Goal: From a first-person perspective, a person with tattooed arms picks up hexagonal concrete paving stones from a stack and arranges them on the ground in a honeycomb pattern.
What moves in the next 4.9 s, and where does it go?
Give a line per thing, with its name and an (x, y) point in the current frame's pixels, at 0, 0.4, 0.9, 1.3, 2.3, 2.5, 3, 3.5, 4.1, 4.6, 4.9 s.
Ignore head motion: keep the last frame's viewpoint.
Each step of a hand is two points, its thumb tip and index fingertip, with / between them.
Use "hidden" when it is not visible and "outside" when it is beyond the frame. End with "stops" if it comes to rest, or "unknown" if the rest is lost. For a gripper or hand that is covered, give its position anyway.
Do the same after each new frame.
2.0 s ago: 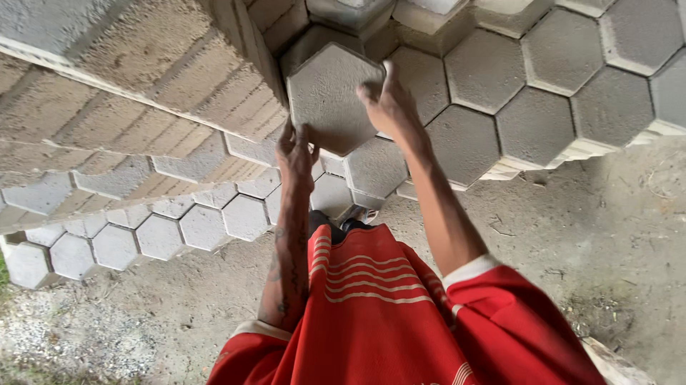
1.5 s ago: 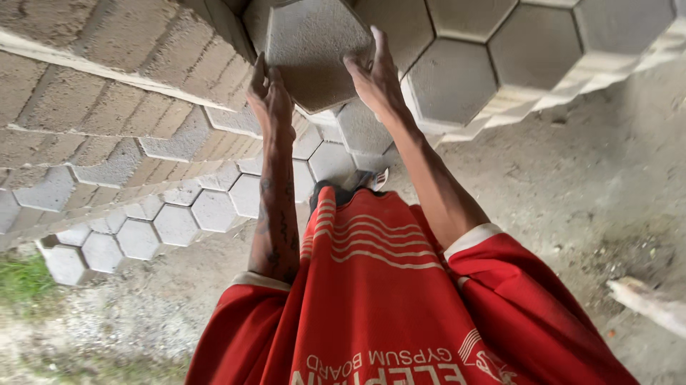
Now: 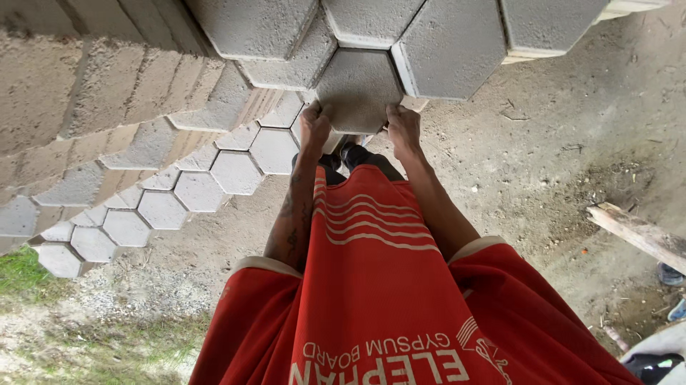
gray hexagonal concrete paver: (257, 19) (257, 19) outside (266, 48) (356, 125) (365, 116) (364, 84) stops
left hand: (328, 108)/(333, 110) (315, 109)/(316, 107) (243, 112)/(253, 95) (239, 97)/(226, 77) (326, 125)/(306, 119) (340, 110)/(320, 104) (329, 109)/(332, 121) (328, 113)/(320, 102) (407, 166)/(401, 152) (575, 127)/(571, 117) (669, 74)/(666, 65)
right hand: (391, 105)/(383, 111) (367, 108)/(388, 89) outside (320, 77)/(325, 88) (381, 133)/(398, 113) (392, 129)/(410, 111) (397, 120)/(393, 116) (398, 128)/(401, 119) (465, 169)/(463, 157) (667, 143)/(651, 132) outside

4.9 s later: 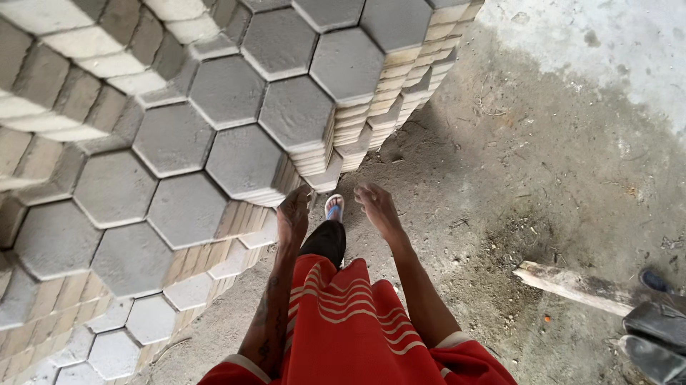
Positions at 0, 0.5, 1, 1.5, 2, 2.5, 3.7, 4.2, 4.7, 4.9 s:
left hand: (302, 192)/(308, 185) (333, 66)/(335, 61) outside outside outside outside outside outside outside outside
right hand: (357, 188)/(359, 183) (398, 64)/(395, 65) outside outside outside outside outside outside outside outside

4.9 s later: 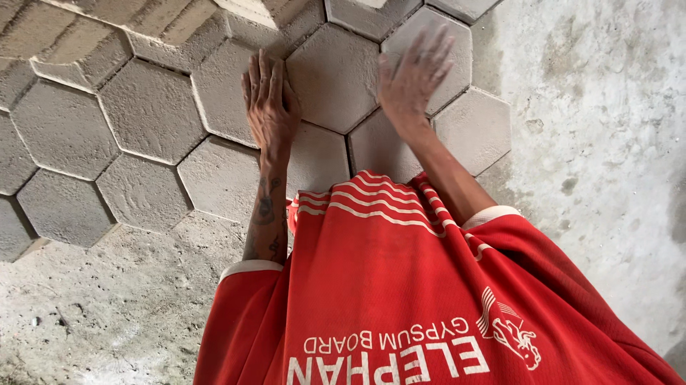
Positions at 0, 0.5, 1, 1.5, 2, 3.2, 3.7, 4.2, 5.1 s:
left hand: (283, 82)/(279, 59) (261, 127)/(241, 103) (228, 134)/(207, 110) (213, 129)/(195, 106) (216, 129)/(195, 102) (93, 122)/(75, 96) (92, 121)/(74, 95) (94, 123)/(75, 97) (94, 125)/(83, 100)
right hand: (375, 58)/(406, 30) (314, 114)/(323, 66) (289, 61)/(309, 24) (266, 58)/(281, 25) (238, 78)/(238, 52) (197, 53)/(190, 21) (147, 85)/(140, 74) (168, 106)/(180, 70) (170, 125)/(163, 95)

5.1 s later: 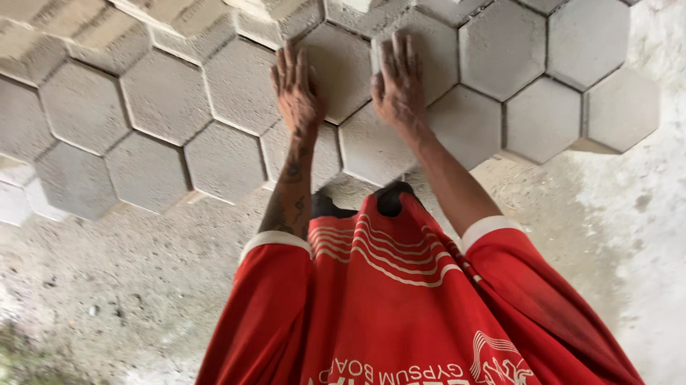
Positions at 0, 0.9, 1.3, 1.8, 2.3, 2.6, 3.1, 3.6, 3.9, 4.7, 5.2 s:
left hand: (310, 69)/(302, 47) (305, 66)/(296, 43) (306, 68)/(296, 44) (311, 79)/(288, 40) (296, 72)/(278, 36) (292, 67)/(276, 34) (292, 69)/(276, 33) (260, 69)/(242, 43) stops
right hand: (375, 73)/(385, 40) (369, 67)/(375, 37) (373, 70)/(377, 39) (359, 46)/(376, 15) (316, 35)/(349, 10) (297, 32)/(324, 2) (308, 30)/outside (279, 50)/(274, 18) (279, 46)/(279, 23) (288, 45)/(284, 14) (286, 70)/(284, 37)

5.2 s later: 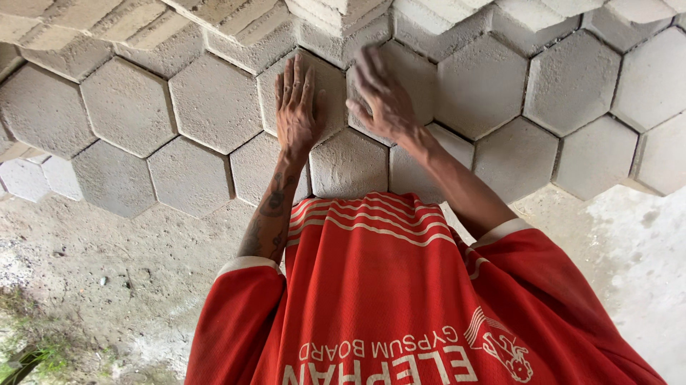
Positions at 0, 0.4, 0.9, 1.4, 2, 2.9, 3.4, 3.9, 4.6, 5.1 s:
left hand: (321, 91)/(311, 65) (322, 90)/(313, 65) (322, 89)/(315, 64) (323, 89)/(315, 64) (320, 88)/(313, 65) (344, 85)/(351, 64) (324, 79)/(297, 49) (301, 115)/(268, 91) (296, 149)/(277, 127) (294, 149)/(275, 129)
right hand: (353, 95)/(355, 60) (365, 103)/(368, 68) (383, 83)/(408, 50) (367, 62)/(397, 28) (352, 60)/(367, 24) (388, 75)/(381, 60) (387, 78)/(377, 66) (385, 78)/(376, 67) (383, 83)/(374, 74) (360, 107)/(369, 79)

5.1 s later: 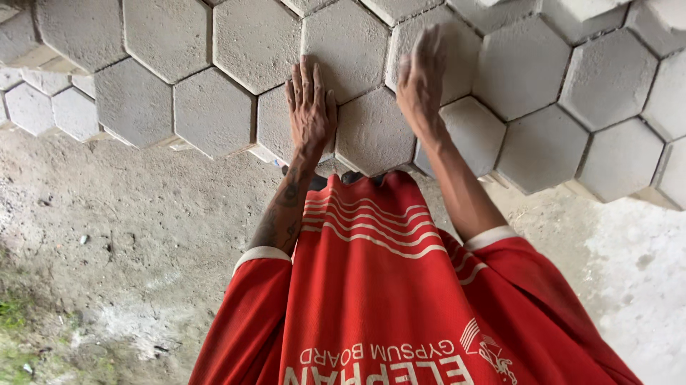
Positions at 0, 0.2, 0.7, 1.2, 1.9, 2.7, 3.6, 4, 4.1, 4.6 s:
left hand: (330, 91)/(315, 64) (323, 90)/(316, 58) (337, 24)/outside (365, 3)/outside outside (357, 2)/outside (239, 28)/outside (239, 30)/(224, 2) (239, 30)/(224, 0) (289, 4)/outside
right hand: (402, 59)/(418, 29) (383, 60)/(391, 31) (387, 54)/(391, 24) (384, 39)/(388, 16) (382, 33)/(384, 12) (382, 31)/(379, 21) outside (269, 10)/outside (271, 10)/outside (308, 10)/outside

